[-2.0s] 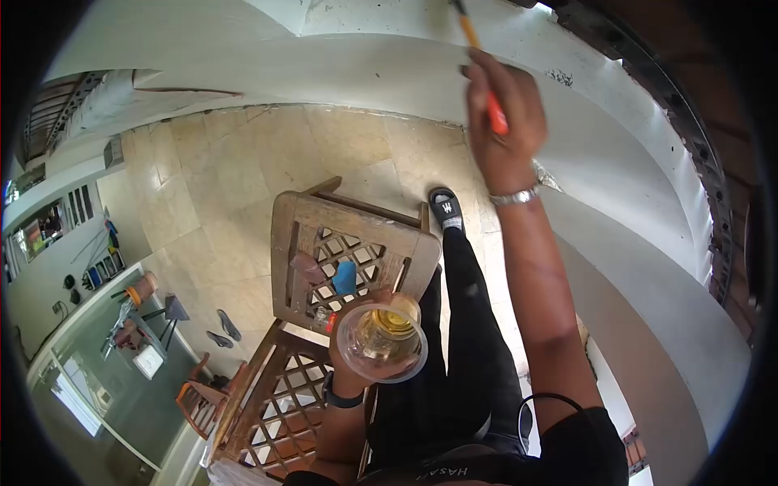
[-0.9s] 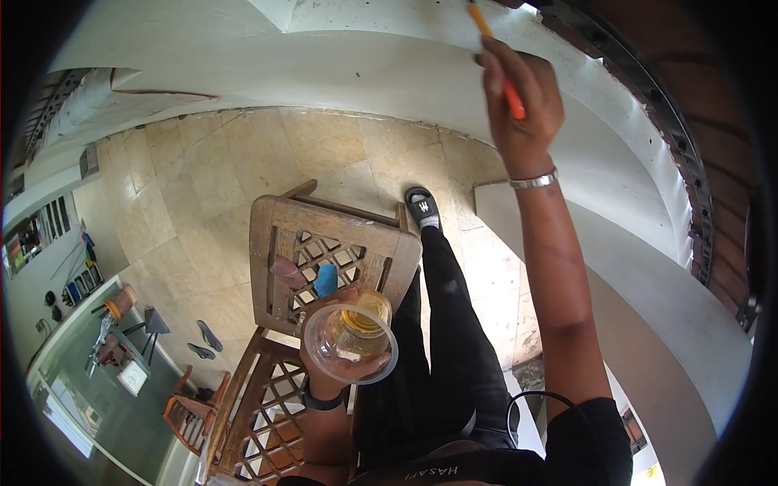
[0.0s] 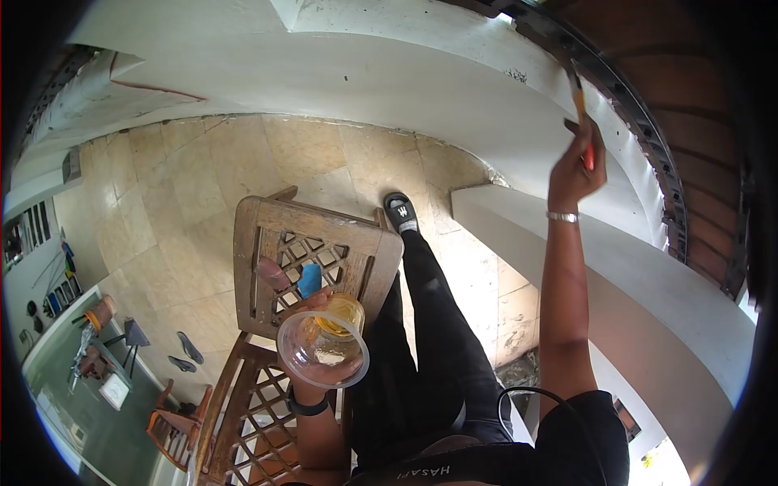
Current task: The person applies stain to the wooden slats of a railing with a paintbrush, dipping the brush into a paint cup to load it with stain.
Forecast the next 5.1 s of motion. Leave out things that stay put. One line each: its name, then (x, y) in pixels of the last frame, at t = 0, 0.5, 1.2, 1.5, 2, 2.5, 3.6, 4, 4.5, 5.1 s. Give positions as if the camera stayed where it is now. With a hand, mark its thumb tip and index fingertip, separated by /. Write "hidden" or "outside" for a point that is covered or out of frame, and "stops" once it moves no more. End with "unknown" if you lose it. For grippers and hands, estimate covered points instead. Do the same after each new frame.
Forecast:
paintbrush with yellow and orange handle: (580, 106) (500, 61) (635, 61) (645, 49) (614, 38) hidden hidden hidden hidden (616, 36)
clear plastic cup of stain: (325, 344) (314, 359) (289, 374) (290, 372) (286, 377) (283, 382) (275, 438) (261, 464) outside outside
left hand: (365, 359)/(313, 304) (354, 369)/(304, 313) (327, 386)/(274, 340) (329, 384)/(272, 340) unknown
right hand: (583, 126)/(587, 117) (500, 86)/(508, 71) (619, 97)/(635, 71) (660, 79)/(663, 63) (652, 47)/(632, 37) unknown

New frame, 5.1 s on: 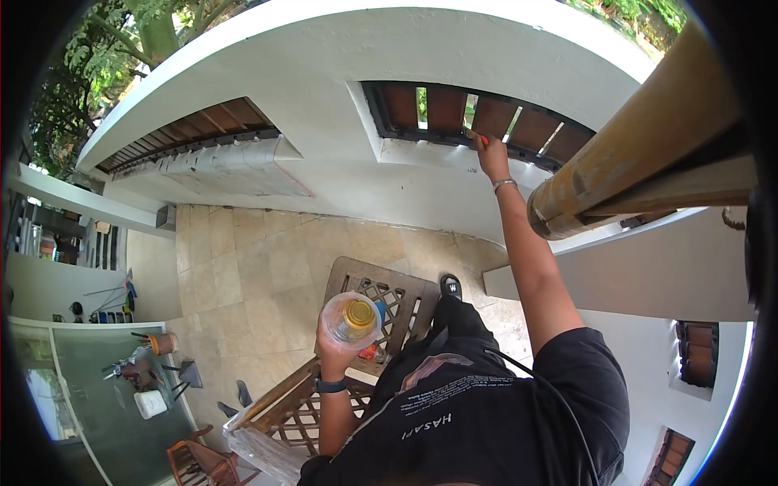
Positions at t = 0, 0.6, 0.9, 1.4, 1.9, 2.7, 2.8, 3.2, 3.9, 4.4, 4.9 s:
paintbrush with yellow and orange handle: (478, 137) (482, 162) (484, 271) (476, 288) (436, 279) (378, 340) (383, 340) (391, 358) (406, 351) (422, 328) (417, 329)
clear plastic cup of stain: (353, 321) (360, 328) (381, 311) (380, 323) (369, 334) (368, 338) (368, 339) (366, 335) (376, 332) (389, 321) (378, 325)
left hand: (376, 332)/(344, 298) (381, 341)/(348, 308) (391, 326)/(367, 296) (392, 339)/(369, 311) (381, 347)/(357, 324) (377, 346)/(346, 326) (378, 346)/(347, 327) (380, 347)/(347, 325) (389, 348)/(358, 320) (399, 337)/(371, 306) (391, 344)/(360, 312)
right hand: (474, 133)/(478, 131) (495, 171)/(489, 167) (495, 277)/(492, 264) (479, 295)/(477, 277) (450, 287)/(446, 271) (386, 339)/(387, 333) (391, 338)/(391, 332) (414, 357)/(407, 359) (428, 359)/(421, 356) (443, 332)/(435, 321) (440, 335)/(435, 325)

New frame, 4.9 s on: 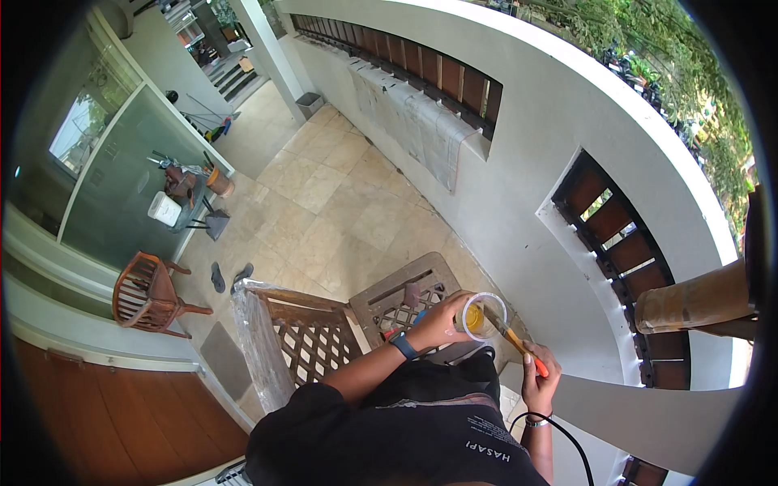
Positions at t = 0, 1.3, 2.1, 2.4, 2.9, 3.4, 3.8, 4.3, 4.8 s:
paintbrush with yellow and orange handle: (514, 339) (510, 336) (522, 328) (555, 313) (633, 286) (643, 287) (637, 266) (630, 277) (633, 279)
clear plastic cup of stain: (481, 316) (479, 311) (483, 307) (526, 291) (558, 278) (536, 307) (533, 304) (529, 308) (527, 309)
left hand: (476, 337)/(479, 296) (472, 332)/(475, 290) (480, 328)/(480, 288) (521, 310)/(525, 273) (557, 293)/(559, 265) (538, 320)/(539, 296) (535, 318)/(535, 294) (530, 321)/(532, 297) (529, 323)/(530, 299)
right hand: (526, 355)/(528, 346) (523, 352)/(525, 345) (545, 336)/(538, 333) (575, 325)/(561, 318) (633, 305)/(635, 297) (635, 301)/(642, 302) (632, 280)/(640, 276) (625, 293)/(631, 289) (631, 292)/(637, 289)

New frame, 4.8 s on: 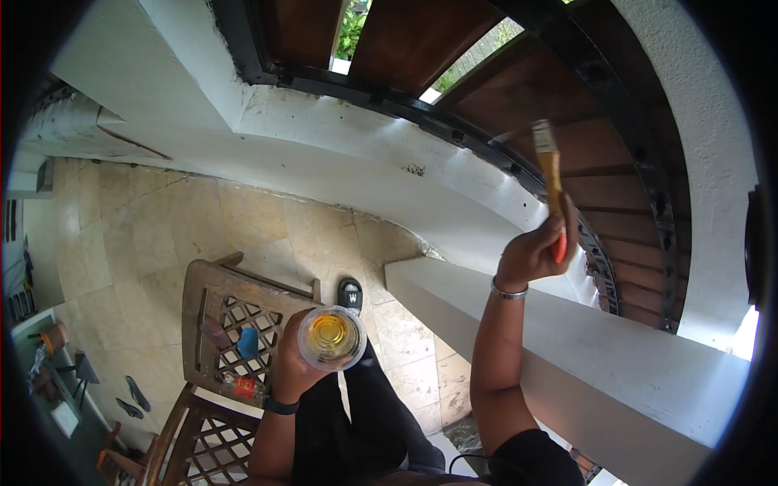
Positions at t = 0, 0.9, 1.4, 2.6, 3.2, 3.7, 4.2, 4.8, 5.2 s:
paintbrush with yellow and orange handle: (551, 170) (500, 184) (515, 190) (516, 183) (507, 165) (521, 150) (540, 110) (417, 190) (493, 211)
clear plastic cup of stain: (331, 337) (330, 338) (324, 340) (309, 347) (317, 346) (303, 351) (274, 352) (257, 360) (277, 357)
left hand: (350, 357)/(322, 316) (348, 358)/(322, 318) (344, 360)/(317, 321) (329, 365)/(301, 330) (338, 365)/(310, 329) (325, 368)/(294, 331) (296, 369)/(263, 332) (280, 378)/(244, 341) (298, 376)/(267, 337)
right hand: (559, 214)/(567, 193) (489, 220)/(503, 204) (509, 222)/(520, 209) (521, 210)/(528, 198) (493, 198)/(510, 186) (509, 187)/(523, 176) (526, 153)/(543, 136) (431, 215)/(428, 204) (492, 227)/(497, 222)

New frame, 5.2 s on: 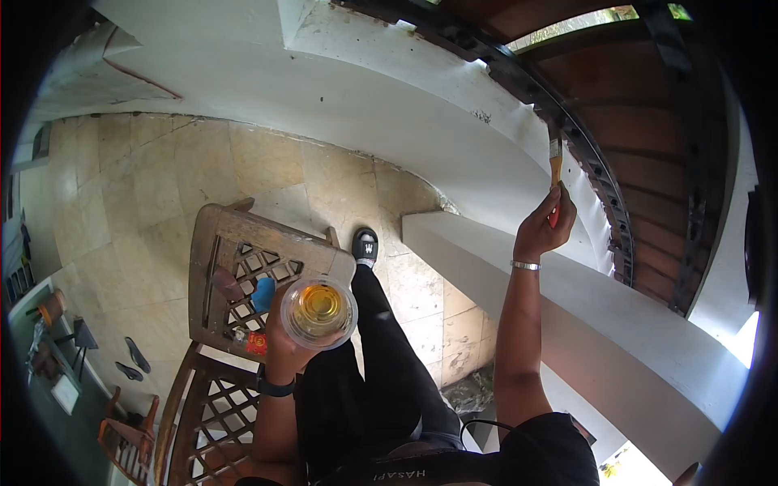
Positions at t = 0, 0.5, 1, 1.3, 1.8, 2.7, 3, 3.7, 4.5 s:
paintbrush with yellow and orange handle: (556, 170) (505, 133) (522, 152) (500, 195) (451, 372) outside outside outside outside
clear plastic cup of stain: (319, 311) (334, 312) (339, 312) (328, 341) (344, 467) outside outside outside outside
left hand: (343, 333)/(308, 288) (353, 335)/(325, 289) (361, 334)/(330, 288) (356, 360)/(315, 316) (370, 471)/(326, 462) outside outside outside outside
right hand: (554, 186)/(559, 181) (503, 152)/(512, 147) (520, 175)/(526, 169) (512, 227)/(515, 215) (490, 376)/(463, 367) outside outside outside outside

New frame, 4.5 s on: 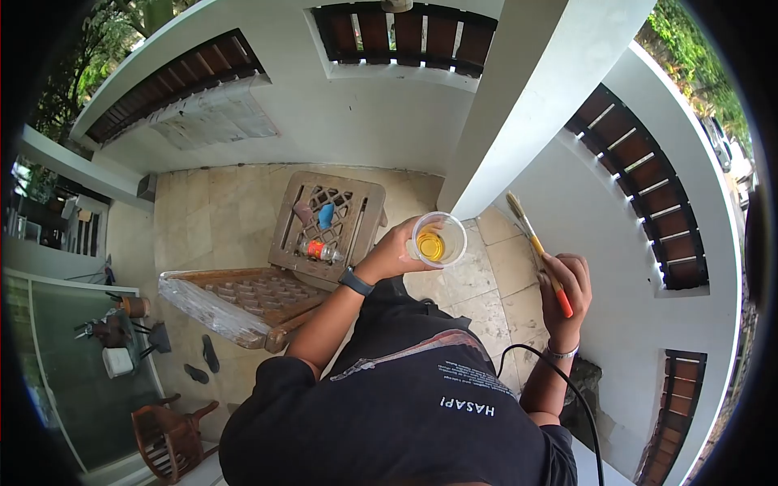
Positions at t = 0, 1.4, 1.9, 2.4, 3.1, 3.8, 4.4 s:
paintbrush with yellow and orange handle: (539, 249) (514, 254) (488, 240) (494, 259) (500, 241) (438, 132) (421, 50)
clear plastic cup of stain: (436, 241) (462, 232) (465, 234) (462, 229) (459, 220) (391, 140) (350, 81)
left hand: (439, 268)/(440, 220) (464, 253)/(462, 208) (465, 255)/(464, 208) (463, 251)/(459, 205) (463, 247)/(454, 196) (401, 161)/(385, 127) (358, 88)/(343, 73)
right hand: (537, 274)/(547, 255) (529, 256)/(535, 253) (500, 238)/(505, 237) (500, 276)/(511, 267) (518, 266)/(525, 256) (467, 137)/(451, 137) (435, 51)/(431, 52)

